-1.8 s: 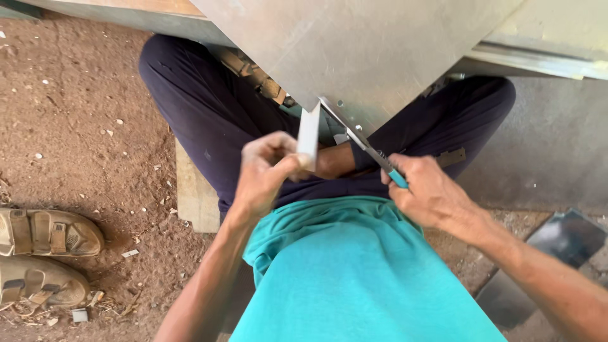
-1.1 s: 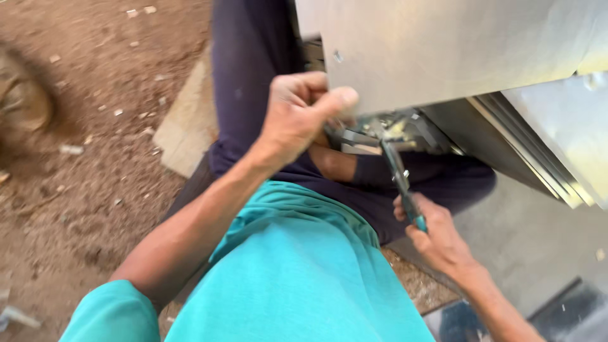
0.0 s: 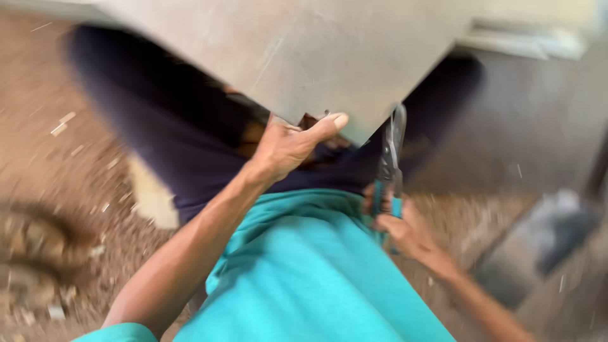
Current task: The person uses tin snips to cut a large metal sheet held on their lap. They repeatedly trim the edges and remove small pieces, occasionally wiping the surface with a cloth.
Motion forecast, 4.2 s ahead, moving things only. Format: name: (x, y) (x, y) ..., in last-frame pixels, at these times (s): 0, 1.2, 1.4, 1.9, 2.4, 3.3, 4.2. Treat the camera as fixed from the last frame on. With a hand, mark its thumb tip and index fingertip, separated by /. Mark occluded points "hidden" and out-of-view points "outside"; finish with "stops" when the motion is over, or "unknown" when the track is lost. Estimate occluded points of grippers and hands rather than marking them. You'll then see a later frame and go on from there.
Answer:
tin snips with teal handles: (389, 166) (386, 159) (364, 166) (360, 123) (356, 104) (341, 110) (325, 139)
large plain notched metal sheet: (309, 52) (332, 65) (280, 81) (228, 66) (210, 72) (226, 67) (222, 87)
left hand: (340, 120)/(335, 112) (409, 121)/(403, 120) (294, 136)/(287, 124) (233, 138)/(226, 121) (204, 127)/(215, 115) (209, 121)/(216, 119) (219, 121)/(223, 117)
right hand: (378, 220)/(367, 197) (379, 193)/(373, 189) (389, 197)/(393, 181) (364, 181)/(341, 164) (352, 152)/(341, 143) (325, 163)/(320, 158) (304, 213)/(296, 198)

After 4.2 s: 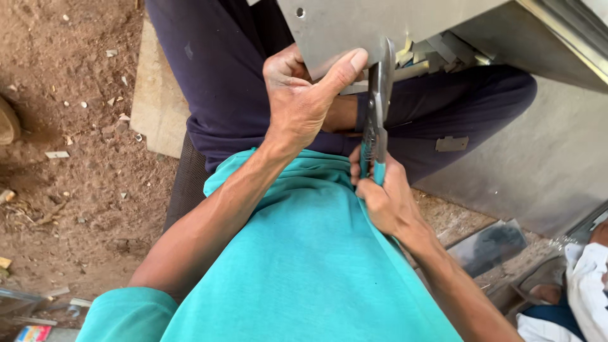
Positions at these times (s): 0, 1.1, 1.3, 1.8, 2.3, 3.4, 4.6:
tin snips with teal handles: (376, 119) (359, 145) (371, 167) (344, 163) stops
large plain notched metal sheet: (380, 24) outside outside outside hidden hidden hidden
left hand: (355, 63)/(352, 60) outside (370, 88)/(352, 90) outside unknown
right hand: (364, 192)/(355, 174) (383, 195)/(384, 194) (389, 205)/(406, 182) (443, 169)/(444, 156) outside (465, 156)/(478, 145) (537, 173)/(542, 169)

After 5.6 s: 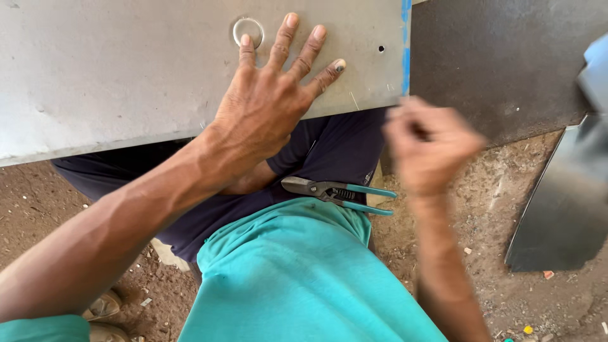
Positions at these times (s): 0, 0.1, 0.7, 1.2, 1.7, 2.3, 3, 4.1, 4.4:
tin snips with teal handles: (334, 193) (334, 193) (334, 193) (349, 166) (340, 141) (364, 179) (353, 123) (274, 157) (289, 155)
large metal sheet with blue edge: (190, 66) (188, 69) (196, 72) (279, 42) (91, 99) (91, 99) (91, 99) (174, 111) (196, 106)
small brown metal template: (416, 125) (426, 104) (368, 133) (370, 116) stops
left hand: (286, 106)/(339, 66) (285, 106)/(336, 67) (301, 122)/(347, 80) (265, 117)/(277, 118) (276, 132)/(312, 158) (339, 148)/(344, 176) (239, 247)/(249, 173) (147, 206)/(157, 203) (115, 192)/(137, 184)
right hand: (396, 98)/(402, 85) (411, 97)/(414, 87) (367, 147)/(371, 134) (364, 209)/(362, 197) (349, 227)/(364, 229) (363, 149)/(362, 147) (337, 208)/(319, 201) (270, 205)/(271, 199) (294, 198)/(290, 195)

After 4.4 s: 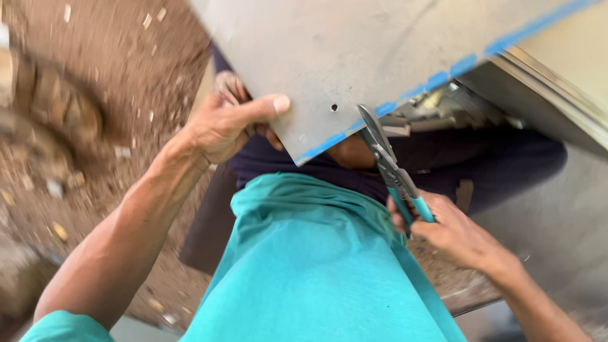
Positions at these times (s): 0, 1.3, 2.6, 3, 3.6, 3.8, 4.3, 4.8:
tin snips with teal handles: (389, 166) (411, 162) (414, 198) (458, 198) (469, 206) (469, 204) (402, 211) (337, 147)
large metal sheet with blue edge: (361, 52) (331, 31) outside outside (385, 25) (383, 28) (340, 25) (332, 5)
left hand: (285, 100)/(294, 101) (432, 122)/(421, 130) (485, 140)/(496, 118) (454, 127)/(440, 124) (499, 177)/(494, 167) (502, 179)/(497, 170) (465, 143)/(448, 140) (274, 114)/(258, 63)
right hand: (411, 228)/(395, 215) (370, 206)/(366, 192) (377, 230)/(375, 223) (406, 232)/(404, 216) (428, 233)/(423, 217) (432, 232)/(426, 218) (387, 251)/(382, 248) (374, 200)/(350, 172)

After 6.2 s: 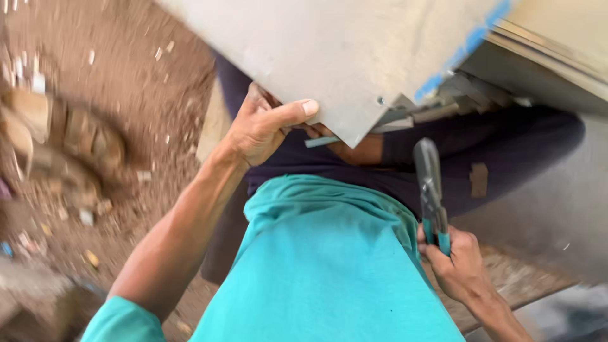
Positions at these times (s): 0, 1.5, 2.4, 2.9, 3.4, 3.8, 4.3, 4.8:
tin snips with teal handles: (431, 198) (432, 174) (460, 168) (474, 196) (481, 173) (482, 210) (366, 172) (394, 157)
large metal sheet with blue edge: (337, 52) (369, 58) (323, 59) (328, 65) (349, 70) (341, 73) (243, 108) (263, 104)
left hand: (312, 102)/(321, 83) (382, 92)/(400, 103) (467, 125)/(471, 118) (513, 124)/(497, 140) (402, 184)/(414, 129) (152, 105)/(162, 102) (271, 131)/(283, 124) (285, 129)/(291, 122)
right hand: (430, 245)/(421, 237) (436, 236)/(422, 215) (398, 219)/(397, 199) (443, 250)/(447, 241) (450, 227)/(448, 220) (447, 250)/(440, 240) (396, 232)/(375, 209) (436, 206)/(437, 205)

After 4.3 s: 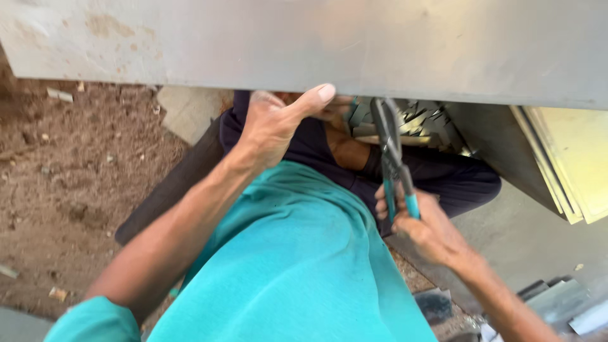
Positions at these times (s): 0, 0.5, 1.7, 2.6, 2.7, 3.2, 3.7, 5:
tin snips with teal handles: (393, 161) (413, 154) (414, 186) (378, 224) stops
large metal sheet with blue edge: (304, 46) (321, 50) (298, 27) (245, 22) (253, 21) (419, 75) (427, 76) (460, 82)
small brown metal template: (438, 196) (438, 196) (438, 196) (438, 196) (436, 204) (528, 170) hidden (422, 200)
left hand: (334, 88)/(340, 84) (341, 91)/(343, 84) (466, 92)/(447, 107) (98, 97)/(119, 37) (165, 104)/(148, 50) (426, 154)/(409, 165) (436, 157)/(427, 159) (444, 134)/(435, 117)
right hand: (399, 223)/(379, 197) (432, 206)/(430, 205) (410, 218)/(414, 222) (460, 180)/(469, 171) (439, 198)/(457, 200) (526, 191)/(543, 186) (486, 239)/(483, 229) (380, 269)/(405, 242)

